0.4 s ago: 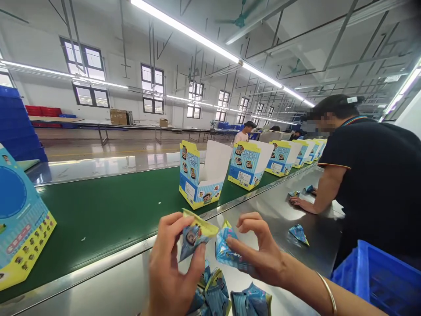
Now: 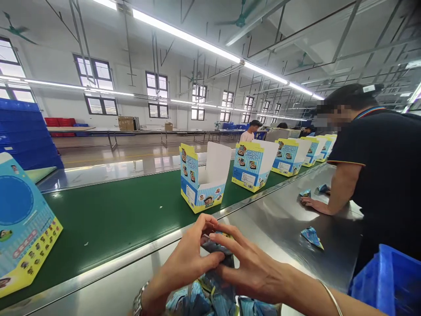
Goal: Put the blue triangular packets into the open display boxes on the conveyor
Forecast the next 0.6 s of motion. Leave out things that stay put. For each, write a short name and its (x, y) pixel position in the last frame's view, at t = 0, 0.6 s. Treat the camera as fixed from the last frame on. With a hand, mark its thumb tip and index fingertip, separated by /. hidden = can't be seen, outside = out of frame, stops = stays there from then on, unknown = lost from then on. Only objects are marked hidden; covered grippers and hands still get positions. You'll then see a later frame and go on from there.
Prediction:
blue triangular packet: (209, 243) (240, 220)
blue triangular packet: (224, 255) (241, 240)
left hand: (220, 258)/(219, 229) (186, 171)/(186, 175)
right hand: (225, 266)/(217, 268) (240, 237)/(238, 229)

